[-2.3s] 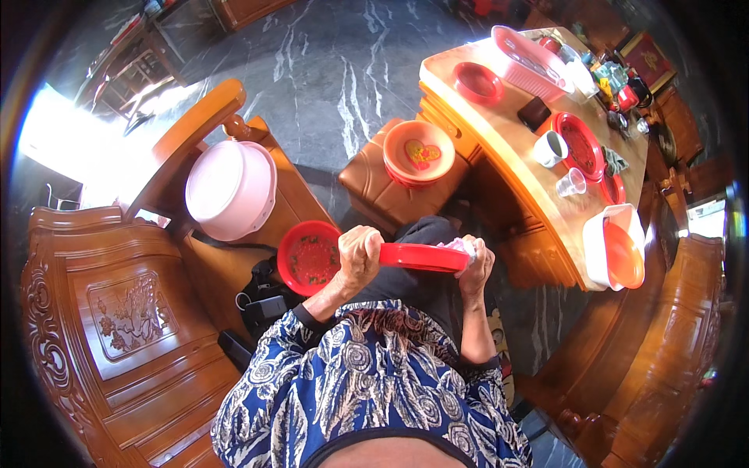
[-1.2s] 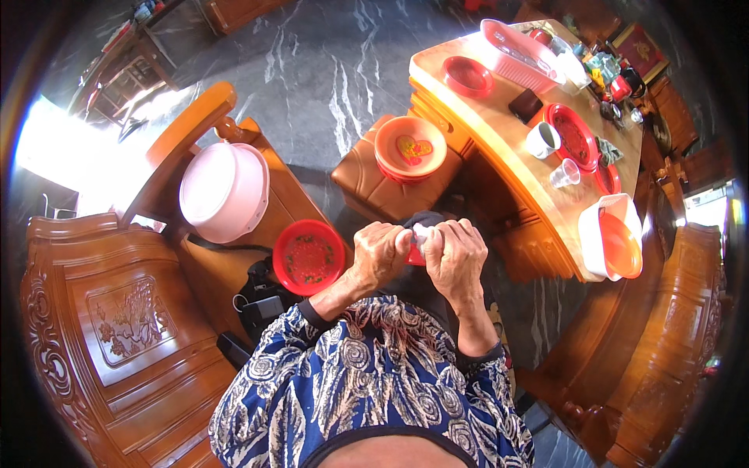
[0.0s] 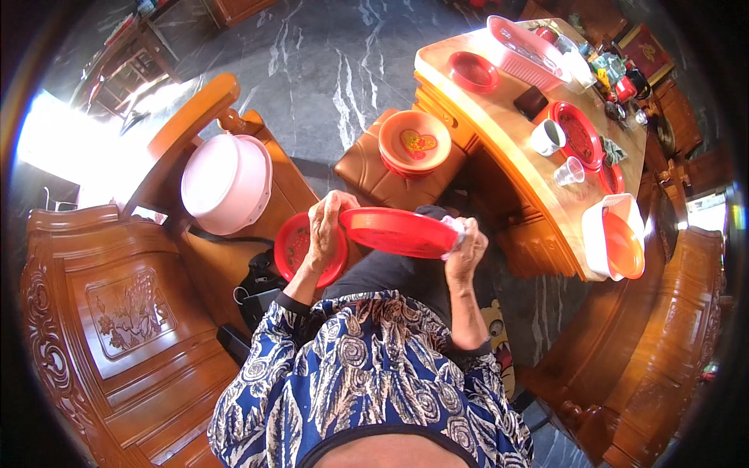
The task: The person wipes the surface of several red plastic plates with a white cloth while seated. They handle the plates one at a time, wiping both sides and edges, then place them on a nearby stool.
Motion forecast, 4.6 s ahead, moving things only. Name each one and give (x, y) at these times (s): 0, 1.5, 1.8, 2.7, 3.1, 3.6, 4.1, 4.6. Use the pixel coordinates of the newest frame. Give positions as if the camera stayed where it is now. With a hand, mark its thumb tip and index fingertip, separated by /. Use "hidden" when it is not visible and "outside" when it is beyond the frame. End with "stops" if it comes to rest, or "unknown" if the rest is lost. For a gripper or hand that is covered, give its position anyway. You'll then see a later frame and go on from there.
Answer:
red plastic plate with floral pattern: (399, 232) (409, 207) (422, 230) (420, 241) stops
white cloth with pink trim: (454, 232) (462, 215) (491, 215) (407, 211) (396, 266) (398, 228) (437, 261) (403, 271)
left hand: (335, 194)/(352, 209) (363, 181)/(373, 188) (374, 199)/(390, 206) (380, 214)/(394, 218) stops
right hand: (475, 219)/(450, 228) (477, 196)/(457, 203) (514, 204)/(502, 202) (398, 210)/(402, 202) (383, 274)/(385, 262) (390, 217)/(396, 212) (434, 247)/(441, 250) (397, 260)/(400, 257)

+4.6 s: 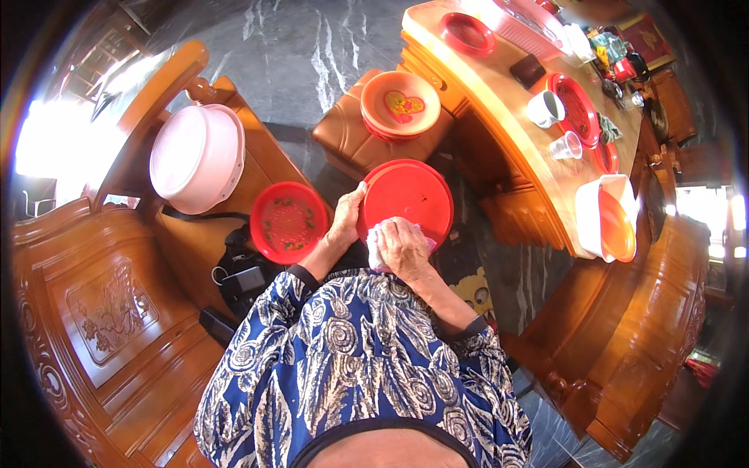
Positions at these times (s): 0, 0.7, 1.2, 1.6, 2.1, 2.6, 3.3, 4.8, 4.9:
red plastic plate with floral pattern: (405, 209) (403, 212) (411, 206) (401, 214) (399, 217) (396, 207) (391, 216) (386, 228) (387, 230)
white cloth with pink trim: (390, 243) (390, 185) (404, 203) (421, 178) (439, 182) (383, 190) (410, 173) (373, 211) (381, 206)
left hand: (362, 184)/(376, 186) (358, 181)/(376, 186) (359, 174)/(392, 186) (360, 187)/(371, 213) (351, 191)/(380, 196) (339, 155)/(374, 166) (351, 189)/(372, 196) (352, 179)/(374, 202) (357, 184)/(376, 204)
right hand: (383, 231)/(386, 228) (381, 183)/(386, 170) (376, 220)/(378, 211) (429, 171)/(433, 171) (440, 174)/(445, 181) (357, 210)/(362, 195) (419, 170)/(423, 163) (370, 212)/(375, 208) (388, 193)/(392, 195)

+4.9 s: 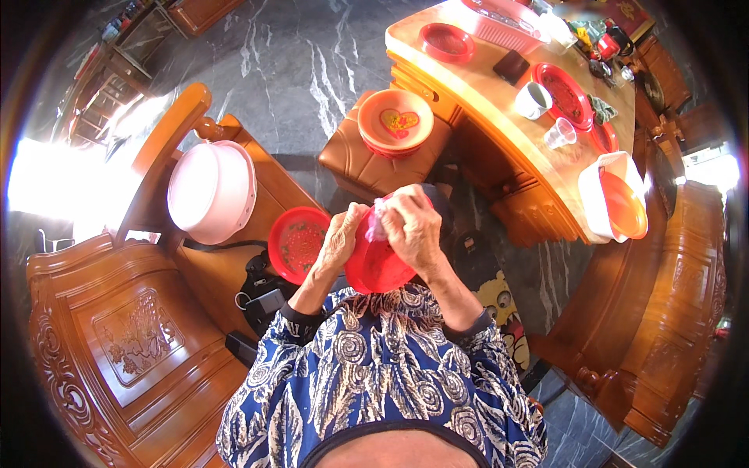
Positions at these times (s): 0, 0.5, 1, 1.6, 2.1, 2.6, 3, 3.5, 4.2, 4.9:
white cloth with pink trim: (379, 219) (436, 239) (437, 201) (384, 235) (427, 220) (435, 195) (416, 207) (446, 226) (382, 215) (417, 214)
left hand: (356, 201)/(378, 218) (347, 222)/(364, 233) (389, 194)/(400, 216) (358, 201)/(372, 206) (365, 218)/(379, 232) (367, 219)/(380, 227) (358, 228)/(373, 233) (351, 223)/(372, 236) (359, 219)/(376, 224) (348, 228)/(362, 235)
right hand: (384, 206)/(389, 207) (431, 211)/(429, 217) (428, 191)/(436, 194) (369, 274)/(357, 251) (428, 206)/(428, 206) (408, 212)/(411, 210) (418, 198)/(415, 193) (455, 204)/(447, 206) (379, 229)/(383, 221) (419, 211)/(420, 207)

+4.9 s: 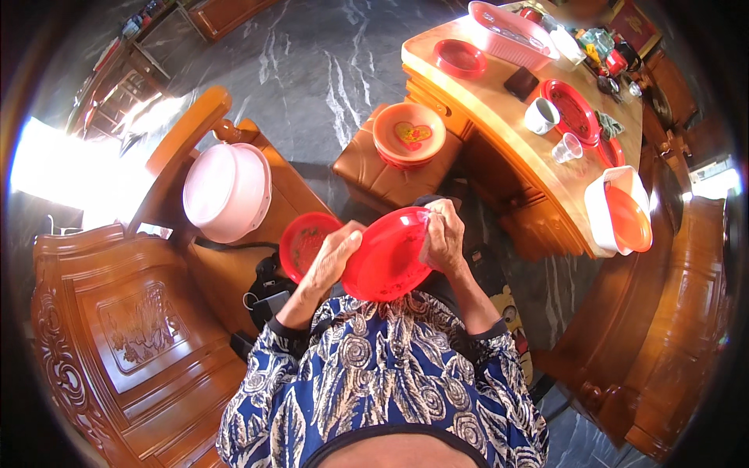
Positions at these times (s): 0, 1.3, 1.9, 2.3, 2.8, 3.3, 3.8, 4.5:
red plastic plate with floral pattern: (390, 254) (375, 256) (407, 221) (419, 221) (427, 237) (407, 240) stops
white cloth with pink trim: (427, 222) (413, 222) (445, 196) (403, 233) (467, 213) (456, 219) (431, 216) (447, 218)
left hand: (360, 232)/(373, 240) (355, 238)/(365, 242) (367, 234)/(378, 234) (377, 232)/(390, 236) (386, 244)/(390, 254) (392, 208)/(402, 221) (387, 213)/(403, 230) (387, 226)/(391, 234)
right hand: (429, 219)/(430, 215) (411, 230)/(413, 217) (449, 198)/(451, 182) (379, 264)/(385, 244) (473, 204)/(468, 189) (461, 203)/(457, 203) (443, 216)/(431, 205) (454, 215)/(450, 209)

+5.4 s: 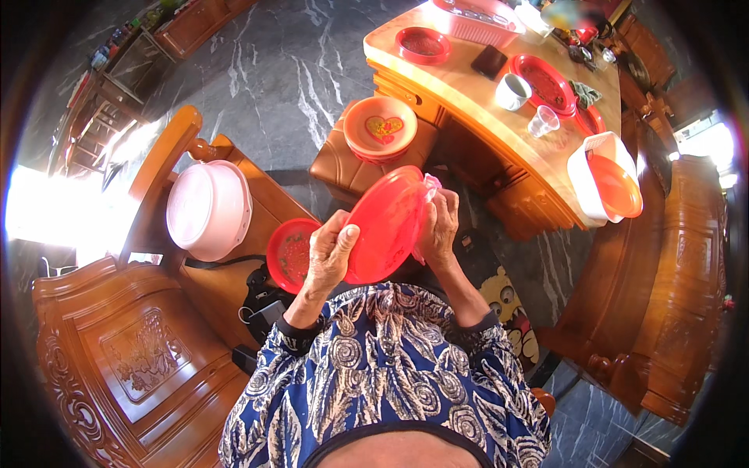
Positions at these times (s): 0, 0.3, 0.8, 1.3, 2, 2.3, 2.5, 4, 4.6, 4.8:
red plastic plate with floral pattern: (384, 225) (378, 212) (345, 180) (349, 133) (363, 127) (366, 127) stops
white cloth with pink trim: (428, 199) (422, 212) (382, 233) (387, 245) (386, 273) (393, 274) (397, 271) (397, 265) (395, 262) (390, 251)
left hand: (355, 225)/(361, 231) (339, 220)/(345, 205) (317, 210)/(316, 194) (359, 168)/(353, 168) (376, 164)/(379, 157) (381, 167)/(383, 152) (368, 168)/(361, 147) (274, 268)/(265, 266) (272, 256)/(266, 257) (271, 246)/(268, 241)
right hand: (428, 206)/(426, 192) (423, 207)/(419, 209) (380, 224)/(382, 228) (391, 219)/(372, 227) (398, 260)/(369, 261) (406, 257)/(375, 257) (409, 251)/(375, 246) (404, 257)/(384, 253) (401, 256)/(382, 243) (395, 249)/(383, 223)

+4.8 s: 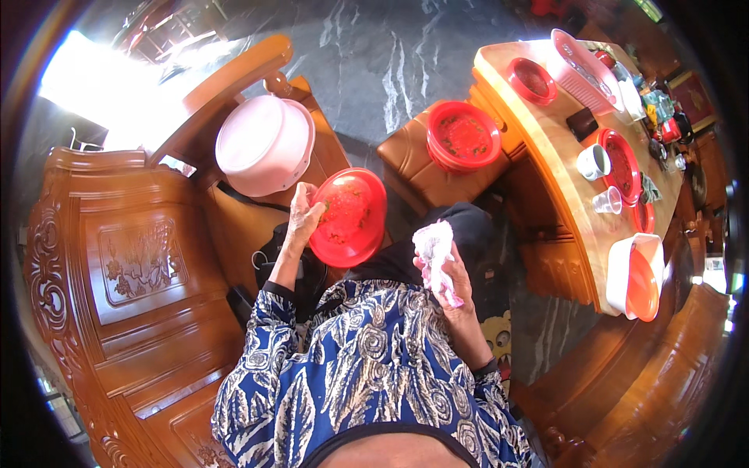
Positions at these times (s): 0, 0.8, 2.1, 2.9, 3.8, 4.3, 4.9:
red plastic plate with floral pattern: (346, 218) (402, 261) (409, 194) (402, 252) (410, 216) (403, 223) (419, 253)
white cloth with pink trim: (437, 259) (422, 212) (408, 251) (430, 209) (445, 229) (448, 239) (436, 210)
left hand: (320, 204)/(318, 198) (382, 233)/(409, 211) (365, 212)/(366, 179) (393, 241)/(422, 212) (373, 210)/(382, 176) (388, 207)/(393, 168) (398, 234)/(427, 200)
right hand: (444, 260)/(440, 229) (414, 217)/(426, 200) (410, 230)/(404, 231) (428, 221)/(432, 201) (450, 212)/(450, 217) (448, 222)/(452, 222) (429, 205)/(443, 192)

